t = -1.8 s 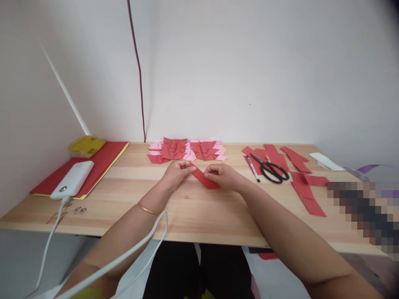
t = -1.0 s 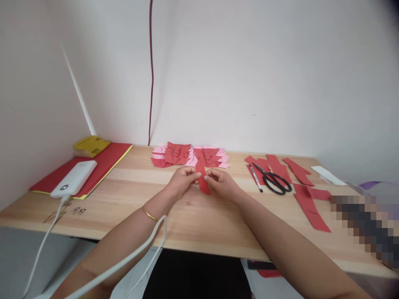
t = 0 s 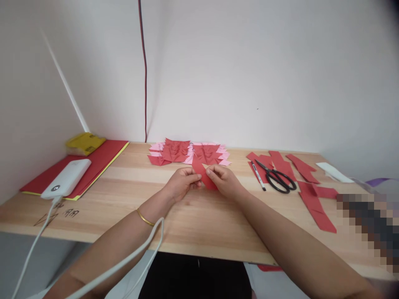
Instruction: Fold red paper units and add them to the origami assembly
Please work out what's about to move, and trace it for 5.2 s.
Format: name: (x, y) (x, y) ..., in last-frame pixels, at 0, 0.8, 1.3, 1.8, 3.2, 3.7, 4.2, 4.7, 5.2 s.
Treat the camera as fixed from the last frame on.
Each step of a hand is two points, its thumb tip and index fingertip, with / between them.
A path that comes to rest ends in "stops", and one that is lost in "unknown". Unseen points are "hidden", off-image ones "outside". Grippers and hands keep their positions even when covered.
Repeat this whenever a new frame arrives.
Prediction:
right hand: (207, 172)/(207, 178) (207, 182)/(200, 176) (207, 181)/(203, 179) (207, 173)/(209, 173) (207, 169)/(212, 171) (208, 169)/(211, 166) (206, 170)/(210, 167) (206, 170)/(209, 166) (203, 176)/(201, 180)

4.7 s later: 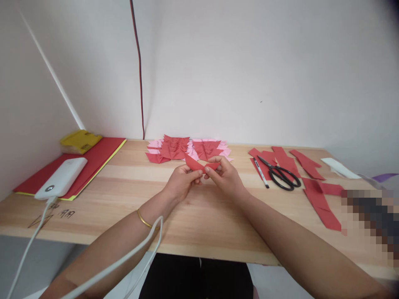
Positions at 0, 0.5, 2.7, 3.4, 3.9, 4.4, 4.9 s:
red folded paper strip: (201, 168) (200, 168) (207, 171) (207, 172) (205, 176) (201, 181) (200, 180)
right hand: (207, 168)/(209, 164) (203, 174)/(201, 178) (205, 172)/(203, 175) (202, 175)/(200, 176) (205, 173)/(205, 171) (205, 180)/(203, 176) (205, 181)/(202, 176)

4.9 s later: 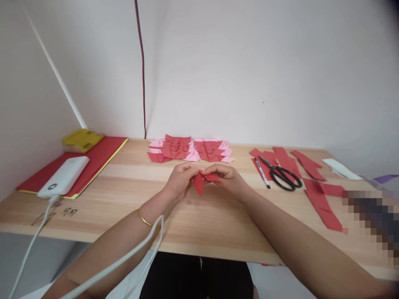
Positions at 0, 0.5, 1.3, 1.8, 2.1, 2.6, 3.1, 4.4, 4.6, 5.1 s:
red folded paper strip: (202, 179) (202, 179) (204, 183) (205, 185) (204, 183) (206, 181) (205, 165) (208, 171) stops
left hand: (200, 172)/(197, 174) (202, 168)/(198, 175) (207, 172)/(203, 178) (208, 174)/(204, 179) (206, 172)/(202, 177) (207, 172)/(204, 176) (204, 169)/(201, 170) (208, 171)/(209, 176) (208, 171)/(209, 175) (208, 173)/(206, 176)
right hand: (207, 180)/(204, 175) (211, 173)/(205, 169) (208, 174)/(210, 181) (208, 175)/(213, 181) (209, 173)/(213, 181) (211, 169)/(214, 176) (209, 171)/(210, 169) (210, 169)/(212, 173) stops

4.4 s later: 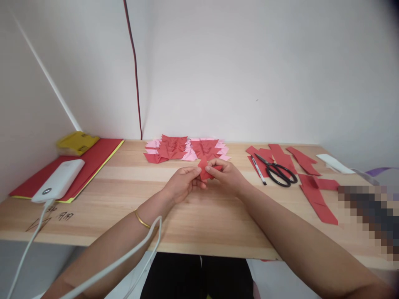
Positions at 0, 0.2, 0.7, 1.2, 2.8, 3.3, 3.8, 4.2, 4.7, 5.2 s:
left hand: (204, 170)/(206, 175) (204, 170)/(205, 174) (204, 173)/(202, 176) (205, 174)/(205, 176) (203, 172)/(201, 179) (204, 172)/(201, 174) (202, 169)/(196, 176) (200, 169)/(195, 175) (206, 174)/(200, 180) (202, 172)/(199, 176)

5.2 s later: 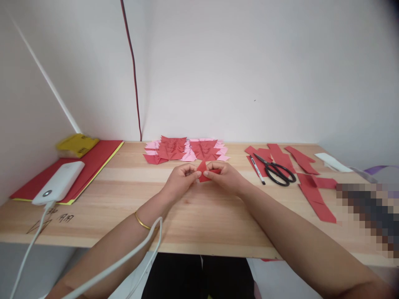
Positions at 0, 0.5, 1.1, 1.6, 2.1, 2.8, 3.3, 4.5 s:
left hand: (202, 173)/(198, 177) (204, 174)/(200, 180) (203, 175)/(199, 178) (203, 174)/(197, 177) (201, 170)/(195, 174) (205, 175)/(201, 176) (206, 177)/(201, 181) (205, 176)/(205, 173)
right hand: (205, 173)/(205, 177) (206, 169)/(207, 174) (205, 171)/(212, 176) (207, 166)/(207, 178) (206, 167)/(205, 168) (202, 172)/(203, 176) (204, 168)/(208, 178) (205, 169)/(207, 170)

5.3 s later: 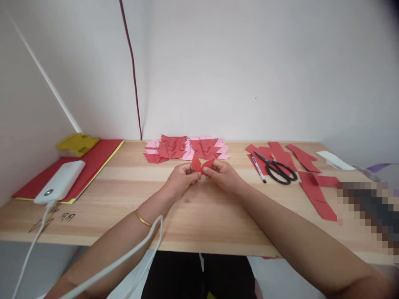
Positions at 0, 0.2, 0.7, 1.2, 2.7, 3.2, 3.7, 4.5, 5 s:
red folded paper strip: (200, 165) (201, 167) (204, 170) (204, 171) (202, 167) (203, 165) (206, 171) stops
left hand: (203, 175)/(203, 172) (204, 175)/(204, 172) (202, 169)/(201, 174) (202, 173)/(201, 170) (206, 175)/(202, 176) (203, 172)/(199, 175) (202, 177)/(199, 181) stops
right hand: (203, 169)/(204, 172) (203, 171)/(203, 170) (204, 168)/(205, 170) (206, 169)/(205, 173) (202, 171)/(202, 172) (204, 169)/(205, 173) (202, 173)/(204, 176) (210, 160)/(206, 172) (211, 160)/(210, 165)

